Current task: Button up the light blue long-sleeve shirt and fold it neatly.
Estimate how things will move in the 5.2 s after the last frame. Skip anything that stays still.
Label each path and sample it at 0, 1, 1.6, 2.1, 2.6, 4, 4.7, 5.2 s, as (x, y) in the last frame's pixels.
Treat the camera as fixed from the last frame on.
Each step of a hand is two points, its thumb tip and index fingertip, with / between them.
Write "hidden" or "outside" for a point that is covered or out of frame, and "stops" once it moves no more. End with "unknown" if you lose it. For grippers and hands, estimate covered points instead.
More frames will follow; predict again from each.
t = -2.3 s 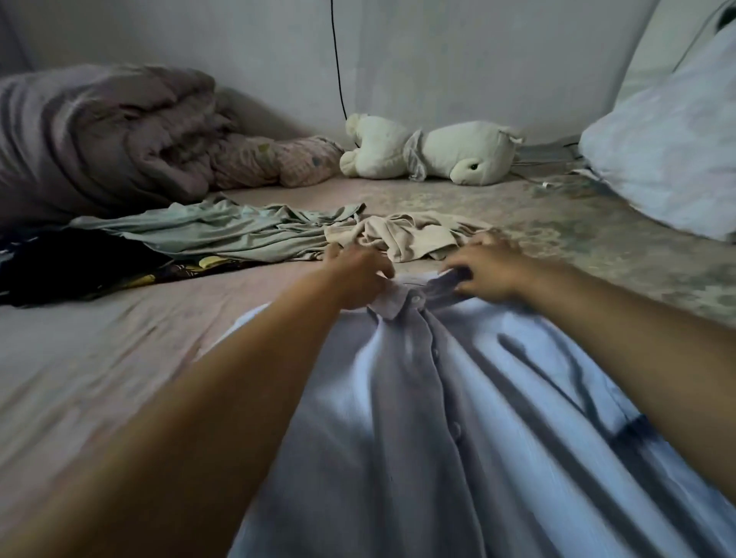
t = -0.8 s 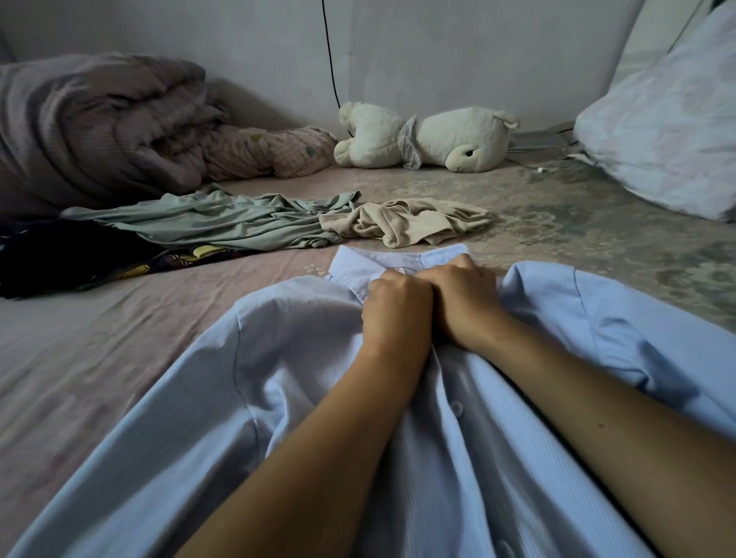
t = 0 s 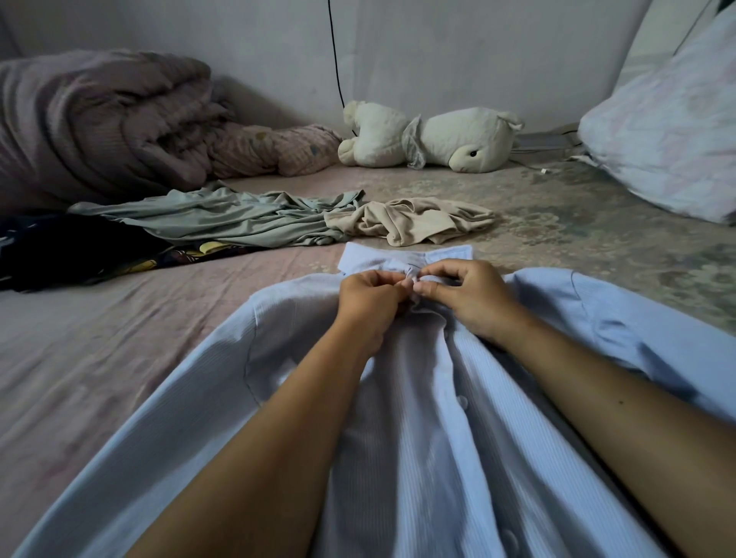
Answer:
left hand: (412, 283)/(412, 286) (407, 271)/(411, 290) (402, 254)/(403, 280) (396, 265)/(418, 269) (450, 241)/(420, 285) (406, 282)/(411, 283) (430, 291)/(408, 300) (420, 295)/(409, 297)
right hand: (415, 287)/(414, 276) (414, 284)/(415, 286) (449, 263)/(436, 247) (472, 244)/(464, 239) (456, 257)/(434, 240) (417, 269)/(427, 264) (411, 276)/(417, 278) (412, 277)/(412, 278)

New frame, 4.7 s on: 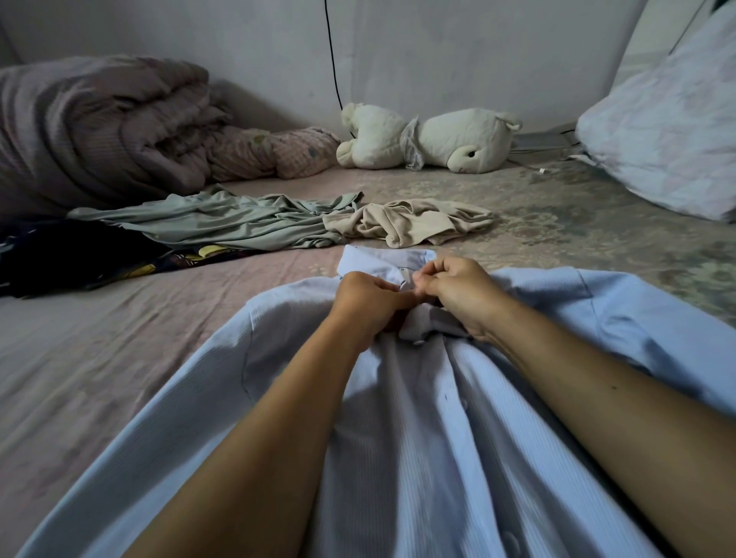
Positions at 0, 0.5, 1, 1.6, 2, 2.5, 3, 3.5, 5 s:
left hand: (429, 293)/(407, 302) (420, 296)/(408, 299) (406, 288)/(403, 297) (413, 281)/(404, 285) (411, 286)/(398, 292) (415, 290)/(415, 288) (414, 282)/(412, 283) (409, 279)/(407, 290) (401, 279)/(405, 282)
right hand: (410, 277)/(416, 280) (411, 278)/(411, 280) (407, 271)/(404, 289) (416, 273)/(417, 278) (404, 266)/(411, 289) (419, 267)/(431, 295) (412, 267)/(418, 298) (416, 275)/(415, 293) (417, 267)/(415, 291)

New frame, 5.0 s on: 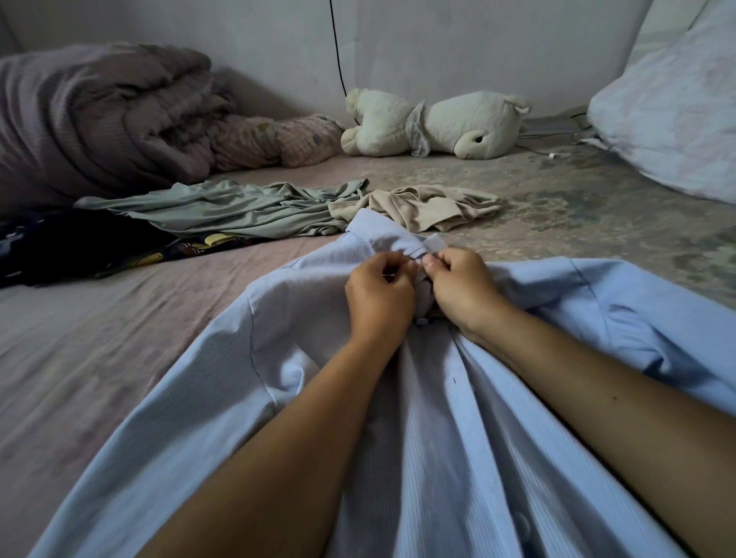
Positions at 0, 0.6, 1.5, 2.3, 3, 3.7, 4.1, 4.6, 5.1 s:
light blue long-sleeve shirt: (444, 408) (447, 409) (462, 444) stops
left hand: (408, 265)/(413, 267) (405, 279)/(408, 253) (411, 339)/(385, 347) (408, 303)/(417, 319) (416, 305)/(424, 314) (426, 313)/(433, 319) (426, 307)/(429, 314) (420, 295)/(424, 318) (414, 288)/(413, 307)
right hand: (424, 253)/(423, 277) (432, 261)/(435, 254) (449, 304)/(451, 286) (426, 290)/(445, 307) (426, 299)/(430, 320) (432, 300)/(437, 316) (424, 291)/(446, 328) (430, 292)/(445, 322) (426, 290)/(432, 316)

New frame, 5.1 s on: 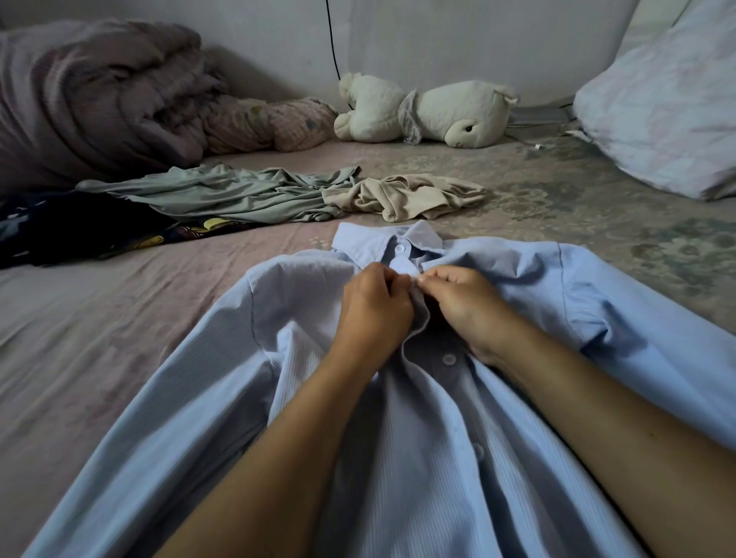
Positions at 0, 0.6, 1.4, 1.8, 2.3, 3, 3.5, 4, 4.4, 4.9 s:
light blue long-sleeve shirt: (437, 405) (436, 409) (447, 464) (442, 451) (439, 452) (436, 455) (440, 458) (441, 453) stops
left hand: (399, 272)/(398, 288) (407, 273)/(407, 294) (398, 353)/(389, 372) (405, 336)/(388, 354) (401, 337)/(383, 360) (405, 343)/(411, 342) (421, 349)/(420, 341) (427, 356)/(429, 360) (429, 357)/(434, 369) (427, 348)/(431, 359)
right hand: (410, 273)/(414, 296) (413, 275)/(417, 290) (442, 353)/(477, 383) (471, 424)/(503, 418) (427, 371)/(434, 378) (418, 346)/(454, 366) (425, 339)/(468, 373) (428, 333)/(435, 364) (417, 337)/(448, 372) (429, 329)/(445, 362)

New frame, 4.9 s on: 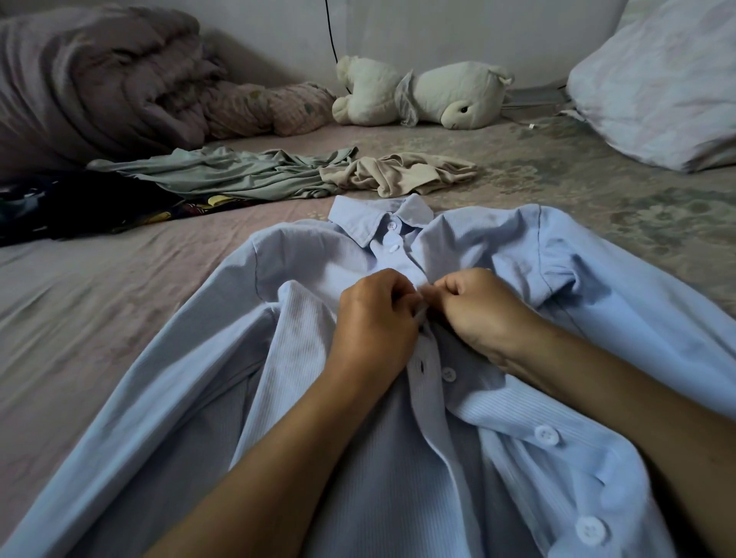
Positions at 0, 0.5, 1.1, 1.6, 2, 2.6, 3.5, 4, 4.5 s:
light blue long-sleeve shirt: (427, 387) (429, 393) (435, 427) (436, 428) (439, 428) (447, 428) (446, 431) (457, 462) (465, 486)
left hand: (411, 297)/(414, 305) (411, 290)/(411, 303) (420, 374)/(398, 383) (432, 369)/(404, 402) (429, 358)/(443, 374) (456, 360)/(454, 381) (441, 361)/(448, 372) (483, 405)/(430, 446) (455, 509)/(467, 548)
right hand: (414, 282)/(429, 313) (411, 285)/(419, 299) (442, 379)/(457, 378) (431, 362)/(480, 384) (439, 351)/(491, 378) (436, 339)/(468, 371) (444, 345)/(457, 327) (489, 393)/(498, 394) (514, 472)/(549, 496)

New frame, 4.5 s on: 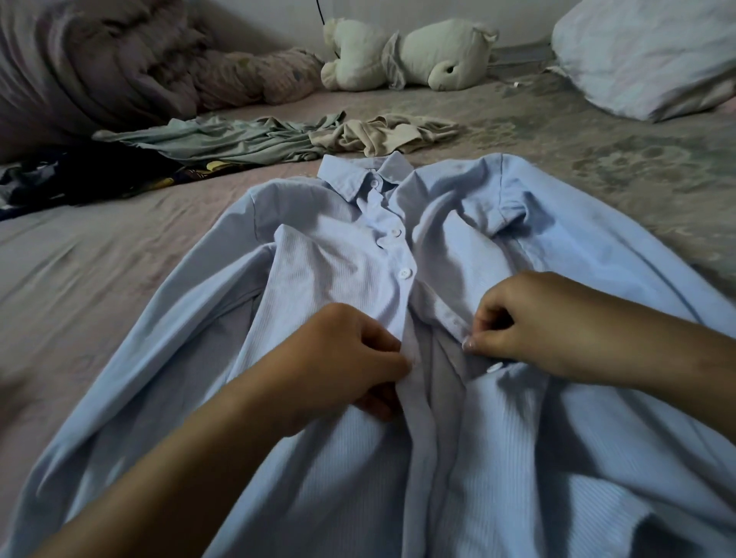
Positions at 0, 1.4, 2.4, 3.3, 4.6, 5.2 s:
left hand: (408, 365)/(413, 382) (435, 348)/(435, 355) (422, 340)/(423, 358) (422, 332)/(425, 347) (431, 334)/(428, 349) (420, 339)/(418, 345)
right hand: (454, 342)/(479, 358) (411, 324)/(449, 361) (431, 333)/(452, 365) (420, 350)/(440, 359) (424, 341)/(436, 361) (424, 326)/(437, 357)

